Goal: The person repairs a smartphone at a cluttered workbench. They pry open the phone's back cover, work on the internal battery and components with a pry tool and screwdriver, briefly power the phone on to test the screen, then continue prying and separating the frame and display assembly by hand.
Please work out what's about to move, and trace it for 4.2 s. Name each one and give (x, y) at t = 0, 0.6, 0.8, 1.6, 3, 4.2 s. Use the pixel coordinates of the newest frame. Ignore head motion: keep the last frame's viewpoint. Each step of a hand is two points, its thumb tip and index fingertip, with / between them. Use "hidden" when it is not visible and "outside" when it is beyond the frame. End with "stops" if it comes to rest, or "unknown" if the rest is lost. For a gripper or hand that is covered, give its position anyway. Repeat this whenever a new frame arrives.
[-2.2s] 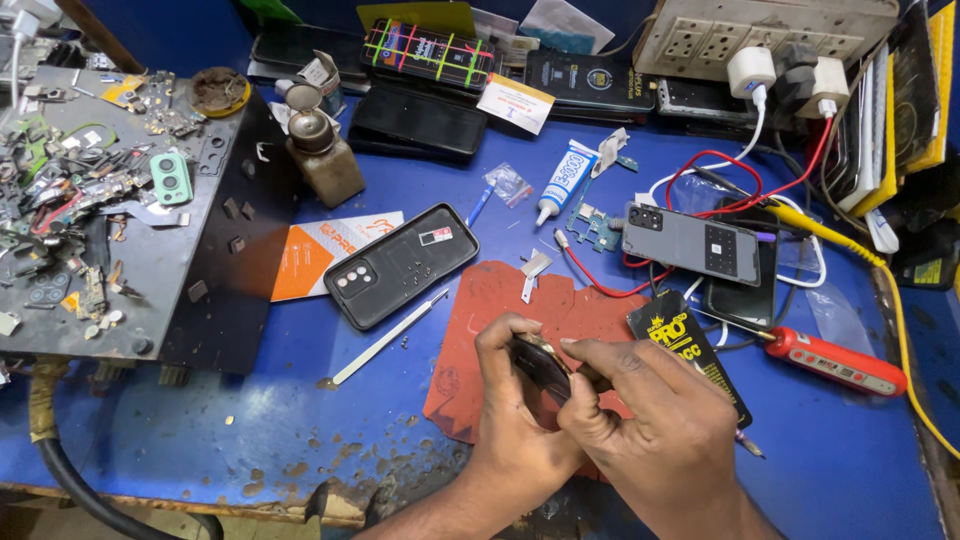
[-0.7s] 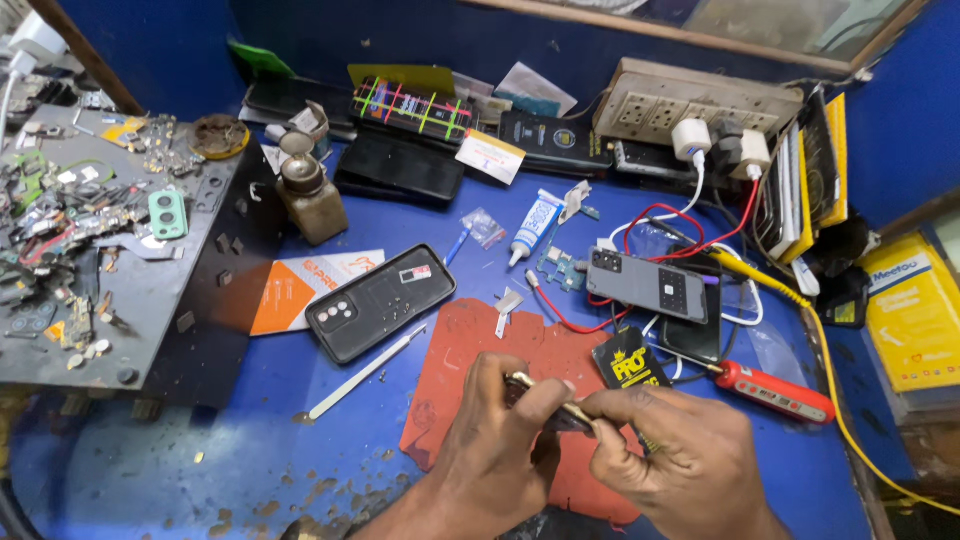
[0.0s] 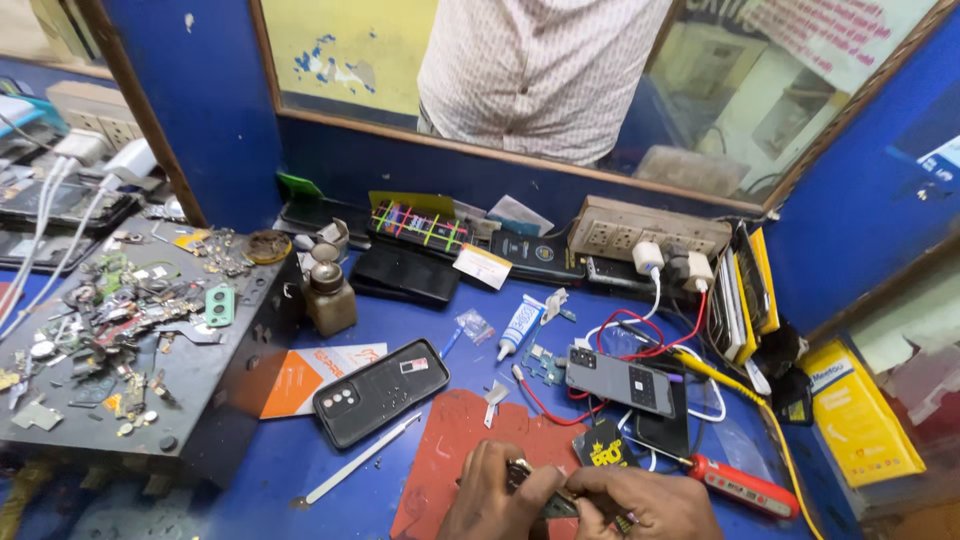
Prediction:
smartphone with exposed battery: (549, 495) (528, 474) (470, 488) (475, 519) (466, 512) (505, 522)
silver phone midframe: (552, 489) (533, 468) (464, 489) (473, 503) (461, 499) (498, 504)
left hand: (535, 510)/(555, 468) (527, 511)/(531, 450) (466, 504)/(460, 388) (442, 514)/(503, 396) (389, 427)/(470, 394) (422, 425)/(498, 405)
right hand: (585, 494)/(580, 481) (583, 488)/(588, 460) (638, 474)/(630, 461) (607, 527)/(599, 513) outside outside/(547, 526)

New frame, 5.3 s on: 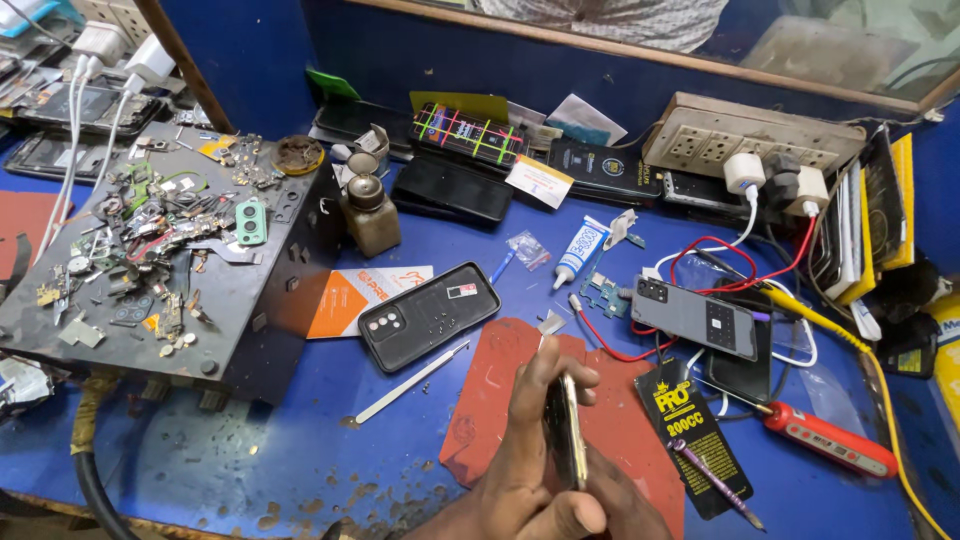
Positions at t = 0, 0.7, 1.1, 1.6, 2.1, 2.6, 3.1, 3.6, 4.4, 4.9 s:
smartphone with exposed battery: (566, 432) (622, 410) (637, 427) (637, 423) (610, 444) (596, 461) (598, 454) (556, 442) (546, 462) (539, 472)
silver phone midframe: (574, 432) (626, 397) (643, 407) (637, 413) (611, 443) (596, 459) (598, 451) (564, 429) (546, 462) (539, 472)
left hand: (588, 521)/(542, 347) (523, 367)/(552, 344) (607, 413)/(621, 395) (608, 417)/(606, 398) (578, 469)/(566, 457) (554, 490)/(541, 459) (547, 482)/(532, 460) (544, 463)/(568, 426) (503, 485)/(535, 449) (494, 499)/(498, 475)
right hand: (576, 497)/(562, 434) (670, 429)/(679, 407) (639, 429)/(645, 389) (617, 439)/(630, 402) (589, 465)/(637, 435) (564, 479)/(611, 443) (558, 480)/(608, 390) (554, 465)/(552, 437) (579, 490)/(566, 453) (569, 496)/(559, 462)

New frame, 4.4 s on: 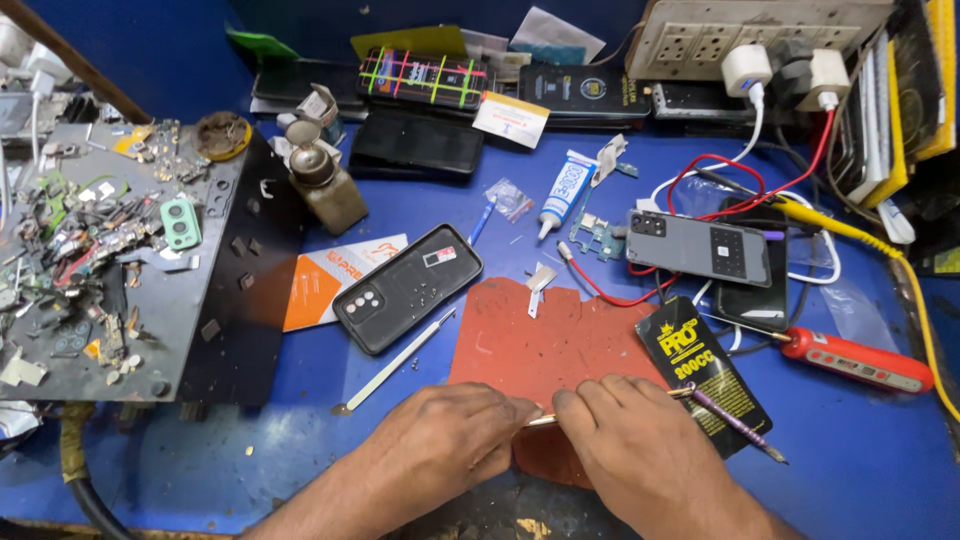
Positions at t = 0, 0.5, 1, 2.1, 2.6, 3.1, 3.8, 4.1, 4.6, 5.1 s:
smartphone with exposed battery: (546, 420) (542, 429) (586, 416) (610, 413) (647, 406) (657, 397) (671, 370) (660, 373) stops
silver phone midframe: (546, 420) (542, 429) (590, 413) (614, 412) (636, 404) (657, 395) (675, 352) (662, 361) stops
left hand: (502, 451)/(530, 411) (497, 463)/(499, 439) (509, 459)/(518, 430) (547, 454)/(546, 433) (601, 452)/(606, 421) (603, 432)/(615, 406) (648, 365)/(663, 337) (642, 373)/(652, 347) stops
right hand: (585, 442)/(568, 406) (576, 448)/(562, 416) (617, 425)/(612, 364) (622, 435)/(623, 380) (627, 429)/(633, 362) (629, 424)/(640, 361) (669, 378)/(670, 324) (656, 390)/(662, 333) (655, 388)/(658, 329) (651, 390)/(652, 338)

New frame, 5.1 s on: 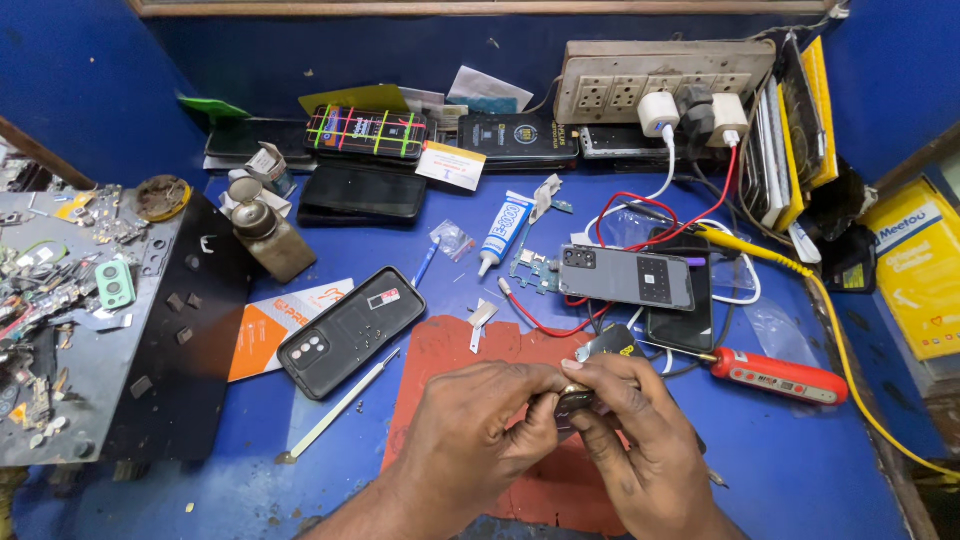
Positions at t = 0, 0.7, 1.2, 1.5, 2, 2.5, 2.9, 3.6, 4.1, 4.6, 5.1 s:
smartphone with exposed battery: (573, 405) (536, 428) (516, 436) (507, 442) (525, 443) (509, 439) (497, 436) (482, 453) (473, 471) (479, 469) (502, 447)
silver phone midframe: (574, 391) (536, 417) (516, 433) (507, 439) (502, 431) (498, 423) (495, 417) (482, 450) (473, 468) (479, 468) (494, 445)
left hand: (554, 402)/(558, 381) (503, 447)/(530, 405) (487, 482)/(462, 451) (465, 482)/(455, 446) (481, 476)/(465, 453) (512, 447)/(502, 429) (466, 435)/(455, 412) (433, 480)/(450, 446) (423, 505)/(436, 472) (440, 510)/(426, 488) (352, 444)/(330, 391)
right hand: (579, 419)/(573, 368) (549, 438)/(540, 380) (525, 453)/(517, 393) (518, 460)/(509, 395) (512, 470)/(530, 390) (509, 455)/(558, 368) (496, 457)/(499, 391) (549, 468)/(511, 420) (545, 486)/(502, 433) (544, 487)/(503, 436) (542, 476)/(523, 438)

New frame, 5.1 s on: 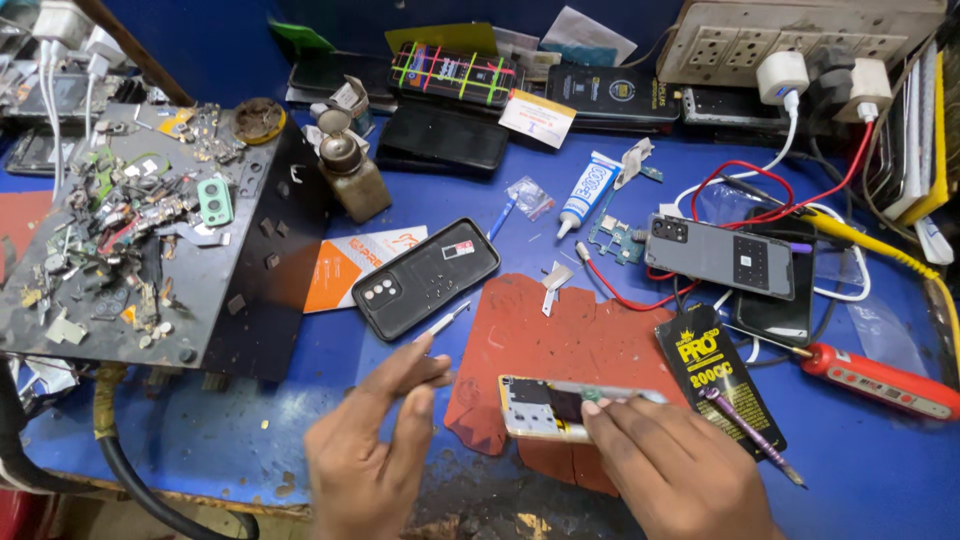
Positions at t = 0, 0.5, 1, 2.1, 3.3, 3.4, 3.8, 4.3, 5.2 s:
smartphone with exposed battery: (578, 413) (561, 425) (554, 437) (545, 383) (530, 380) (530, 382) (513, 393) (517, 394) (545, 428)
silver phone midframe: (570, 409) (552, 421) (546, 434) (547, 378) (532, 375) (533, 376) (521, 383) (519, 380) (611, 341)
left hand: (429, 388)/(413, 333) (552, 487)/(509, 335) (532, 502)/(472, 325) (534, 371)/(475, 304) (584, 420)/(479, 313) (583, 423)/(480, 315) (543, 411)/(457, 308) (506, 388)/(479, 305) (523, 442)/(535, 326)
right hand: (617, 448)/(603, 407) (573, 474)/(566, 435) (583, 508)/(603, 412) (630, 447)/(656, 415) (589, 420)/(602, 368) (588, 420)/(603, 373) (622, 451)/(632, 387) (604, 445)/(620, 428) (705, 367)/(716, 338)

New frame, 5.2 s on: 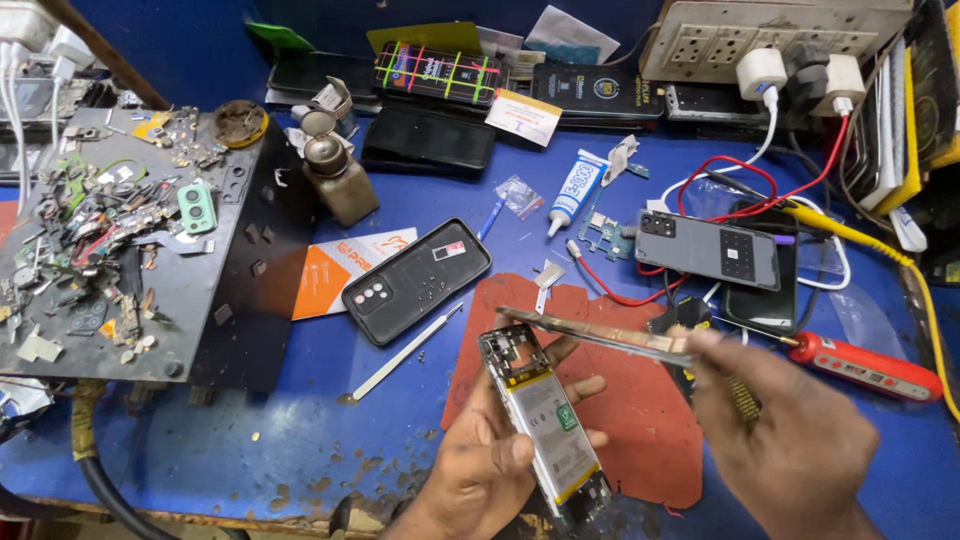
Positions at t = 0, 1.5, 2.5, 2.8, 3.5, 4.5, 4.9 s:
smartphone with exposed battery: (546, 426) (551, 407) (498, 405) (482, 407) (488, 397) (501, 417) (488, 437)
silver phone midframe: (607, 336) (671, 256) stops
thin metal pry blade: (542, 299) (542, 299) (542, 299) (557, 301) (594, 307) (581, 397) (540, 445)
left hand: (526, 441)/(531, 324) (577, 419)/(488, 327) (504, 396)/(497, 367) (494, 393)/(486, 365) (478, 388)/(487, 354) (506, 412)/(504, 379) (503, 447)/(494, 418)
right hand: (701, 358)/(711, 329) (727, 369)/(721, 348) (612, 339)/(603, 317) (547, 317)/(524, 303) (607, 289)/(607, 260) (598, 421)/(596, 389) (556, 456)/(552, 428)

